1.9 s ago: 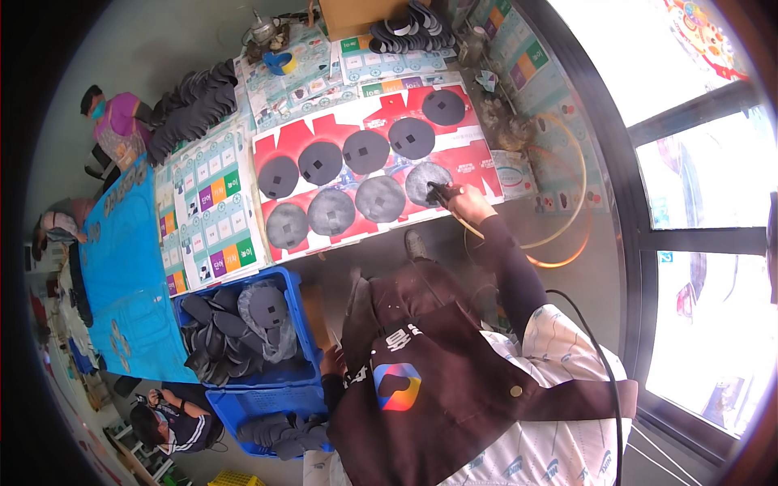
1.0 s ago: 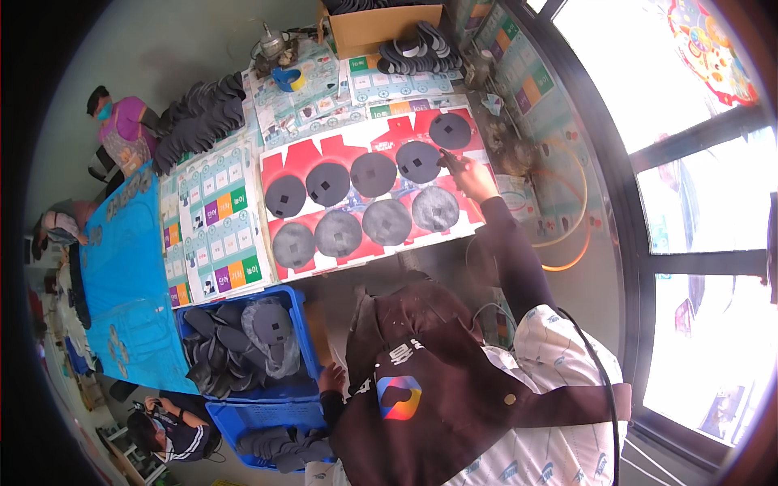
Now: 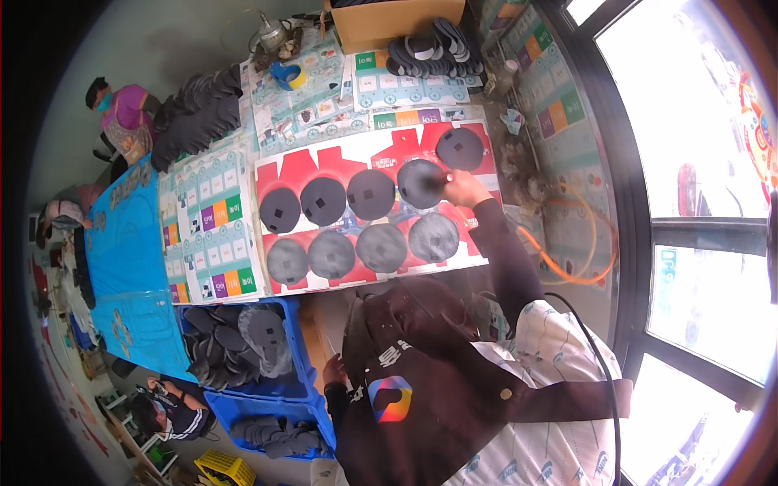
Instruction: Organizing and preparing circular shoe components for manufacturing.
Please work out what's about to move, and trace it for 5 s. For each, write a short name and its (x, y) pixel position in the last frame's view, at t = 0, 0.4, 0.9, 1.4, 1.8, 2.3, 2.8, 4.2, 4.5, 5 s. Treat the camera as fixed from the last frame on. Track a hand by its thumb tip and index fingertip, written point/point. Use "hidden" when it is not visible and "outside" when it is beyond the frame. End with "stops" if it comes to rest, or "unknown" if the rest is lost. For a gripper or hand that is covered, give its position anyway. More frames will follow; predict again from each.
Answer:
black spray gun: (440, 183) (449, 166) (459, 188) (443, 173) (445, 182) (444, 197) (492, 147) (499, 140) (498, 144) (478, 146)
right hand: (445, 184)/(443, 179) (454, 169)/(454, 167) (466, 193)/(465, 188) (449, 185)/(449, 185) (447, 188)/(449, 188) (461, 199)/(461, 200) (495, 158)/(492, 158) (504, 149)/(502, 148) (500, 155)/(497, 159) (485, 156)/(484, 158)

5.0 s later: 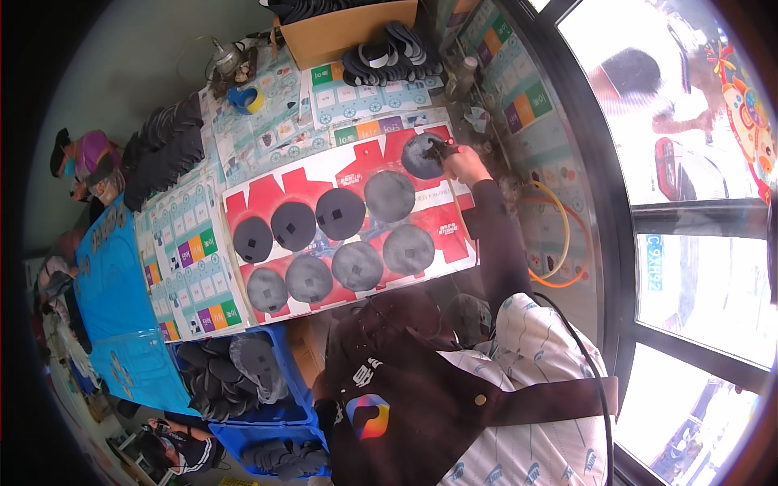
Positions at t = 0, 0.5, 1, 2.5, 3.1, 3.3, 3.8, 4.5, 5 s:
black spray gun: (442, 152) (449, 160) (457, 153) (359, 198) (348, 193) (364, 196) (377, 200) (349, 211) (360, 216)
right hand: (451, 161)/(450, 163) (454, 174)/(454, 178) (464, 157)/(464, 153) (365, 203)/(367, 197) (356, 194)/(355, 190) (369, 199)/(370, 195) (383, 202)/(384, 199) (362, 221)/(365, 216) (371, 220)/(374, 216)

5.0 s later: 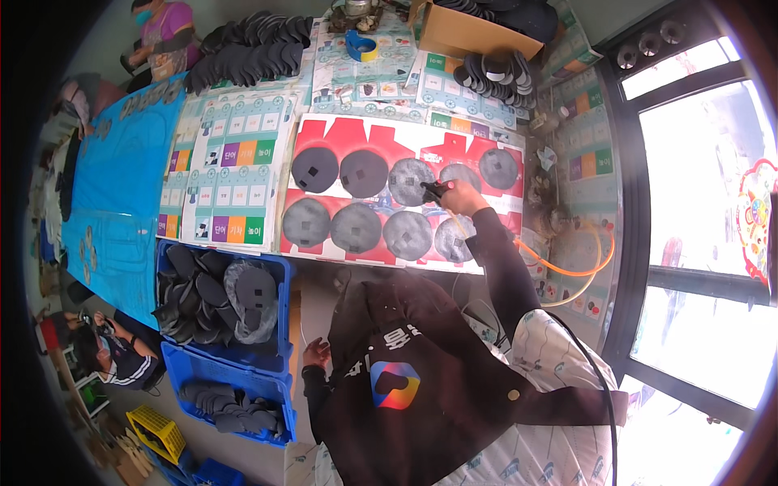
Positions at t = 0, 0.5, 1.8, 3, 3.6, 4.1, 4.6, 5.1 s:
black spray gun: (435, 191) (435, 188) (368, 167) (392, 169) (387, 175) (389, 172) (355, 153) (337, 156)
left hand: (315, 341)/(321, 338) (314, 338)/(318, 334) (299, 348)/(305, 344) (306, 355)/(311, 348) (314, 359)/(318, 353) (315, 361)/(319, 355) (317, 354)/(322, 351) (333, 370)/(335, 365)
right hand: (445, 197)/(446, 196) (438, 206)/(437, 205) (379, 172)/(377, 166) (402, 178)/(404, 178) (392, 188)/(396, 187) (397, 175)/(396, 172) (362, 163)/(358, 161) (341, 162)/(341, 160)

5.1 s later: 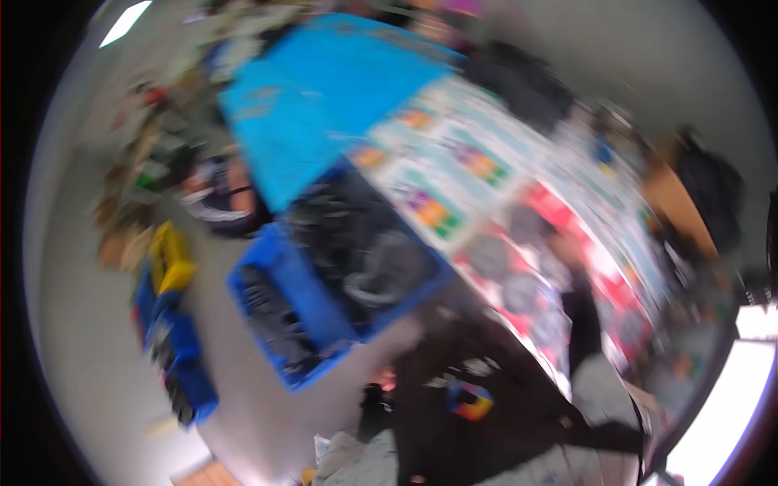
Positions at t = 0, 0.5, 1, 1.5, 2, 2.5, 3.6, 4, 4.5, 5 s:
black spray gun: (548, 231) (548, 229) (545, 222) (560, 229) (555, 239) (552, 231) (586, 289) (594, 328) (599, 367) (600, 398)
left hand: (392, 370)/(396, 368) (385, 363)/(387, 365) (389, 364)/(390, 370) (390, 364)/(391, 371) (388, 363)/(390, 371) (389, 368)/(393, 371) (402, 360)/(398, 362) (412, 320)/(411, 324) (460, 291)/(458, 292) (456, 250)/(451, 243)
right hand: (548, 237)/(548, 235) (551, 237)/(549, 233) (546, 234)/(546, 228) (561, 235)/(559, 232) (557, 247)/(556, 246) (550, 241)/(550, 234) (560, 292)/(565, 281) (582, 341)/(591, 334) (596, 372)/(606, 368) (539, 316)/(541, 311)

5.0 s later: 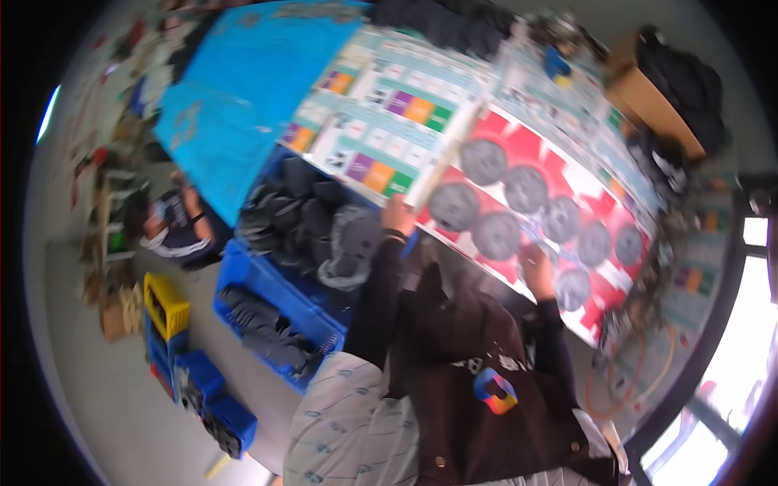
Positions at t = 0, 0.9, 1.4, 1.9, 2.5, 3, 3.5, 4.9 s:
dark grey fabric disc: (453, 207) (453, 207) (451, 207) (455, 206) (457, 207) (394, 137) (337, 145) (330, 141)
dark grey fabric disc: (496, 236) (496, 236) (493, 238) (500, 238) (502, 238) (492, 219) (392, 162) (394, 172)
left hand: (415, 208)/(408, 202) (430, 215)/(425, 201) (432, 211)/(428, 205) (438, 206)/(432, 200) (440, 198)/(434, 198) (369, 147)/(370, 151) (324, 164)/(321, 164) (405, 198)/(408, 203)
right hand: (525, 256)/(525, 250) (528, 237)/(527, 235) (517, 234)/(518, 226) (525, 226)/(525, 226) (519, 228)/(524, 227) (507, 218)/(504, 219) (421, 175)/(426, 166) (511, 260)/(513, 261)

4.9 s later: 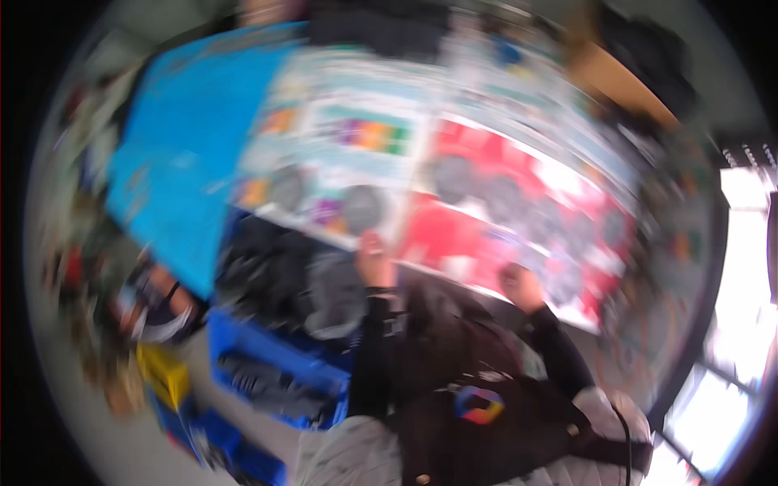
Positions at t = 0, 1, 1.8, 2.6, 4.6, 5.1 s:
dark grey fabric disc: (560, 278) (560, 278) (560, 278) (560, 278) (591, 280) (587, 284)
left hand: (381, 235)/(385, 238) (510, 250)/(507, 246) (489, 266)/(487, 261) (509, 265)/(509, 247) (498, 284)/(496, 281) (501, 294)/(500, 289)
right hand: (502, 276)/(505, 275) (582, 274)/(582, 271) (578, 278)/(579, 277) (576, 285)/(580, 273) (598, 282)/(599, 282) (601, 288)/(597, 285)

